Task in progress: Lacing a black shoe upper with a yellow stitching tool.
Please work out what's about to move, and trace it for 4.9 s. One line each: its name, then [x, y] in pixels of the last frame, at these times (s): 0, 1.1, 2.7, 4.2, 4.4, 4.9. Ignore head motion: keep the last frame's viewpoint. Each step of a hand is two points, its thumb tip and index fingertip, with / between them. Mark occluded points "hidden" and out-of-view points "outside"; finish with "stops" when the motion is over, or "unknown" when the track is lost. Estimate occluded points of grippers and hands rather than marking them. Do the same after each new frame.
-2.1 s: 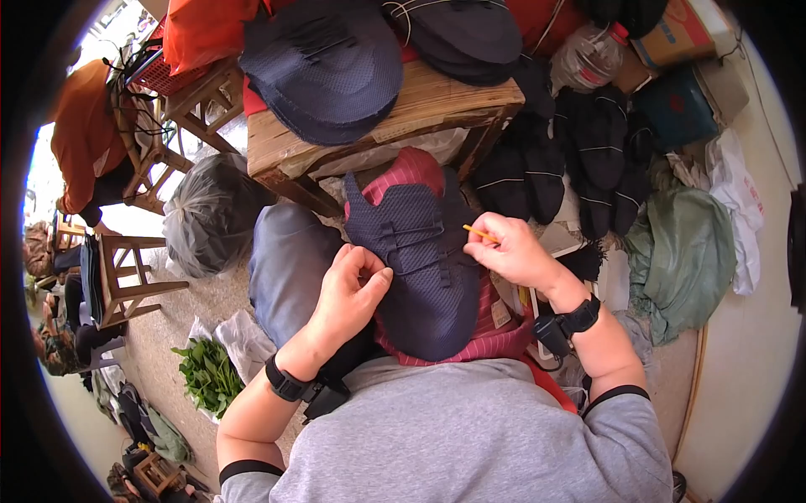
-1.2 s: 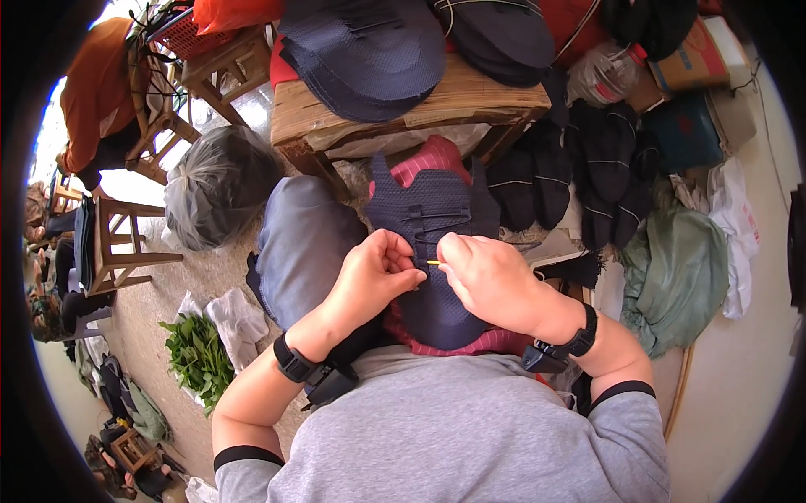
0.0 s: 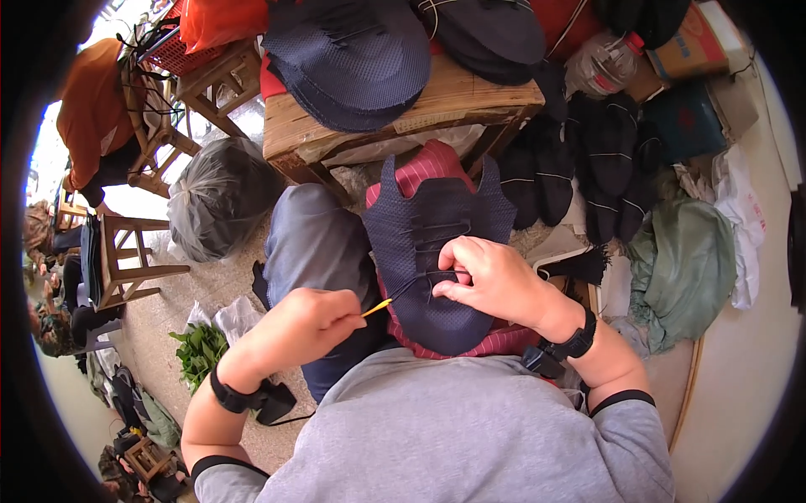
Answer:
yellow lacing needle: [375, 308] [197, 199] [479, 259] hidden [461, 265] [438, 271]
black shoelace: [422, 274] [333, 261] [434, 238] stops
left hand: [361, 319]/[353, 319] [214, 220]/[231, 208] [430, 304]/[446, 279] [429, 317]/[455, 295] [426, 292]/[435, 272] [440, 286]/[430, 271]
right hand: [440, 291]/[451, 266] [448, 298]/[451, 264] [497, 253]/[494, 260] [465, 265]/[471, 269] [482, 257]/[489, 257] [460, 253]/[465, 262]

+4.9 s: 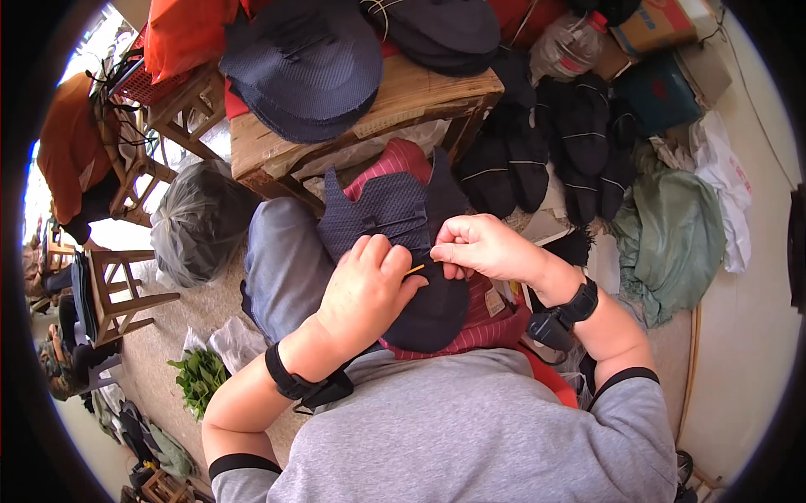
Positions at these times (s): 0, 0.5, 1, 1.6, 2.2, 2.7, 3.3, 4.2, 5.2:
dark navy knit shoe upper: [405, 255] [404, 258] [399, 257] [406, 254] [404, 259] [410, 257] [410, 237] [419, 227] [419, 211]
yellow lacing needle: [413, 270] [408, 277] [384, 291] [432, 270] [333, 258] [385, 278] [383, 270] [301, 228] [377, 217]
black shoelace: [405, 235] [400, 243] [397, 246] [395, 225] [398, 244] [406, 241] [413, 223] [418, 217] [415, 202]
left hand: [417, 285]/[404, 272] [400, 297]/[384, 302] [371, 311]/[350, 318] [410, 318]/[418, 261] [302, 255]/[313, 244] [385, 286]/[383, 269] [381, 273]/[383, 258] [301, 247]/[310, 242] [358, 225]/[360, 219]
right hand: [433, 251]/[440, 259] [427, 250]/[440, 252] [439, 240]/[439, 248] [443, 266]/[431, 247] [437, 256]/[432, 255] [454, 224]/[463, 212] [456, 233]/[465, 217] [447, 245]/[450, 236] [428, 222]/[427, 206]

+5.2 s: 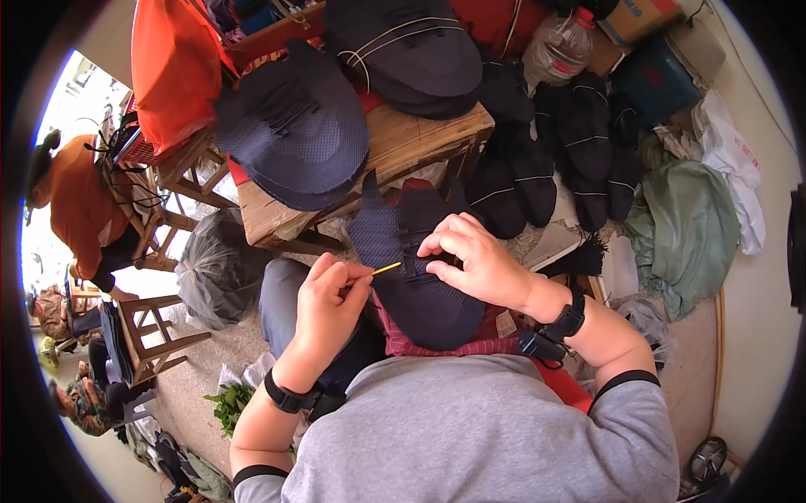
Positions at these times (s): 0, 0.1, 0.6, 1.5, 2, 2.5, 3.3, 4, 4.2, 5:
yellow lacing needle: [384, 269] [391, 267] [389, 265] [417, 259] [420, 258] [392, 269] [420, 255] [442, 234] [445, 228] [463, 211]
left hand: [367, 278]/[368, 273] [372, 275]/[372, 270] [372, 276]/[373, 270] [396, 270]/[394, 267] [396, 273]/[388, 271] [374, 280]/[365, 283] [408, 278]/[393, 270] [378, 265]/[362, 255] [376, 269]/[361, 259] [369, 285]/[365, 273]
right hand: [431, 269]/[428, 254] [431, 270]/[427, 256] [429, 263]/[424, 256] [431, 255]/[428, 250] [439, 259]/[439, 251] [436, 261]/[435, 251] [431, 248]/[430, 247] [443, 232]/[430, 231] [442, 229]/[430, 240] [455, 207]/[451, 225]

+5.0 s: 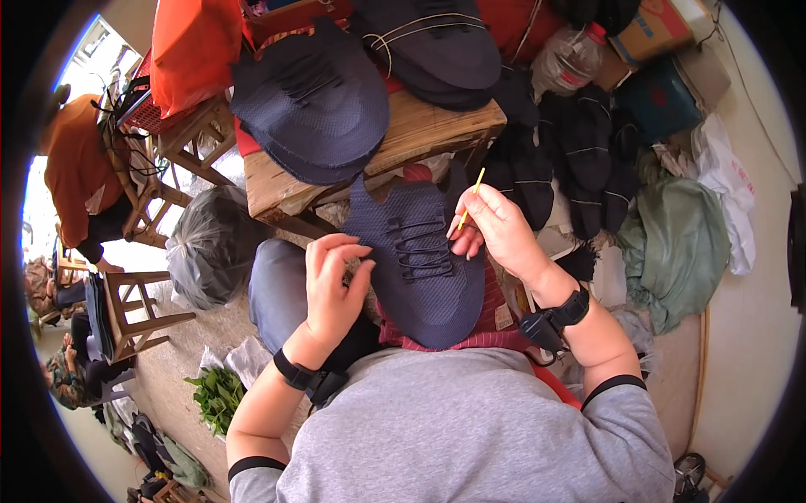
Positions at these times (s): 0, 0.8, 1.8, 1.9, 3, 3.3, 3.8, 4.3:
yellow lacing needle: [471, 200] [464, 224] [453, 231] [457, 233] [417, 249] [415, 263] [401, 268] [425, 282]
black shoelace: [422, 249] [418, 234] hidden hidden [412, 236] [416, 252] [422, 255] [425, 239]
left hand: [370, 268]/[368, 254] [416, 290]/[433, 245] [421, 289]/[439, 250] [425, 288]/[442, 249] [403, 277]/[404, 268] [410, 283]/[397, 286] [396, 288]/[382, 287] [403, 276]/[426, 259]
right hand: [464, 195]/[458, 213] [477, 241]/[482, 242] [466, 228]/[472, 237] [467, 230]/[472, 240] [441, 221]/[451, 244] [435, 232]/[448, 252] [437, 247]/[452, 250] [434, 248]/[451, 246]

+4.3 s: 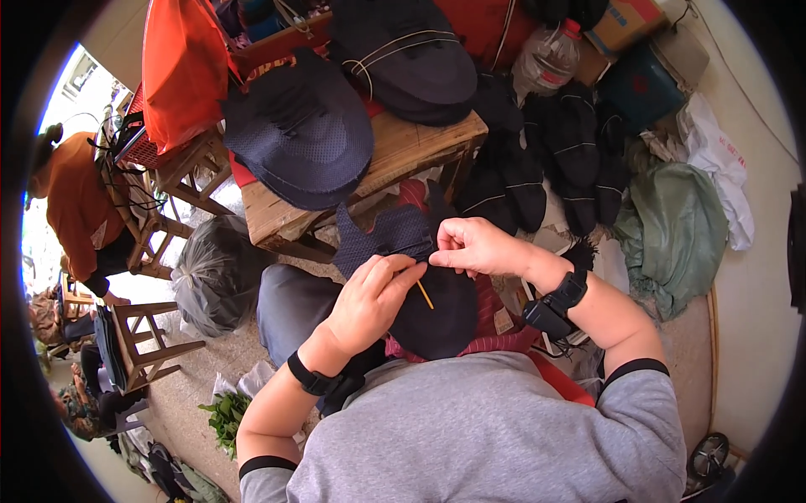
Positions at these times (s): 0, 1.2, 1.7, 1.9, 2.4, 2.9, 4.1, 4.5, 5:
yellow lacing needle: [423, 293] [425, 259] [418, 261] [422, 260] [370, 248] [379, 275] [379, 278] [372, 269] [398, 253]
black shoelace: [421, 253] [414, 252] [414, 255] [412, 254] [417, 265] stops
left hand: [402, 289]/[423, 271] [398, 275]/[400, 260] [392, 281]/[399, 267] [398, 279]/[408, 264] [377, 271]/[382, 274] [379, 297]/[381, 300] [377, 304]/[372, 305] [347, 291]/[352, 280] [369, 270]/[372, 259]

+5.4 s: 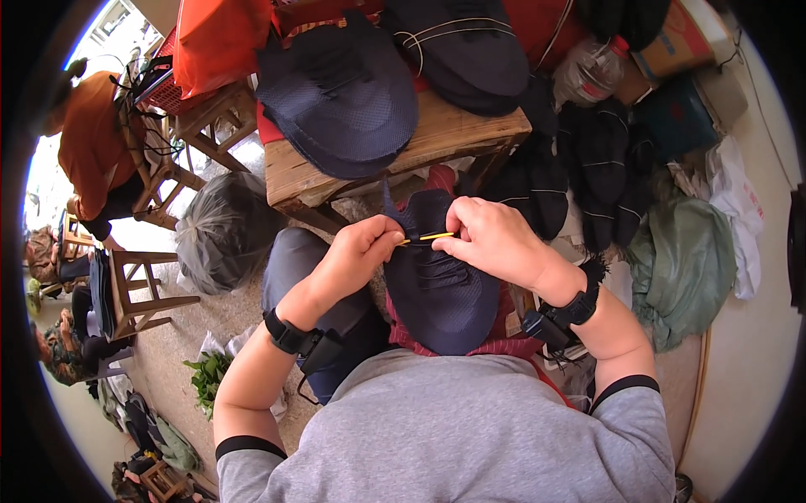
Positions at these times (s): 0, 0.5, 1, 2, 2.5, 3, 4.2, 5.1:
dark navy knit shoe upper: [441, 267] [445, 267] [450, 273] [448, 266] [448, 252] [440, 252] [412, 198] [362, 104]
yellow lacing needle: [428, 238] [428, 237] [423, 241] [498, 206] [469, 191] [477, 177] [494, 179] [494, 181]
black shoelace: [440, 260] [443, 262] [448, 269] [446, 254] [453, 244] [441, 245] [414, 182] [355, 87]
left hand: [398, 237]/[399, 240] [409, 242]/[406, 243] [422, 245]/[402, 241] [409, 243]/[402, 241] [381, 239]/[384, 246] [387, 228]/[390, 232] [346, 197]/[364, 177] [282, 320]/[284, 319]
right hand: [441, 242]/[460, 230] [443, 240]/[459, 236] [441, 247]/[465, 243] [509, 215]/[508, 233] [478, 202]/[480, 219] [479, 189]/[486, 207] [500, 190]/[488, 206] [496, 195]/[489, 206]

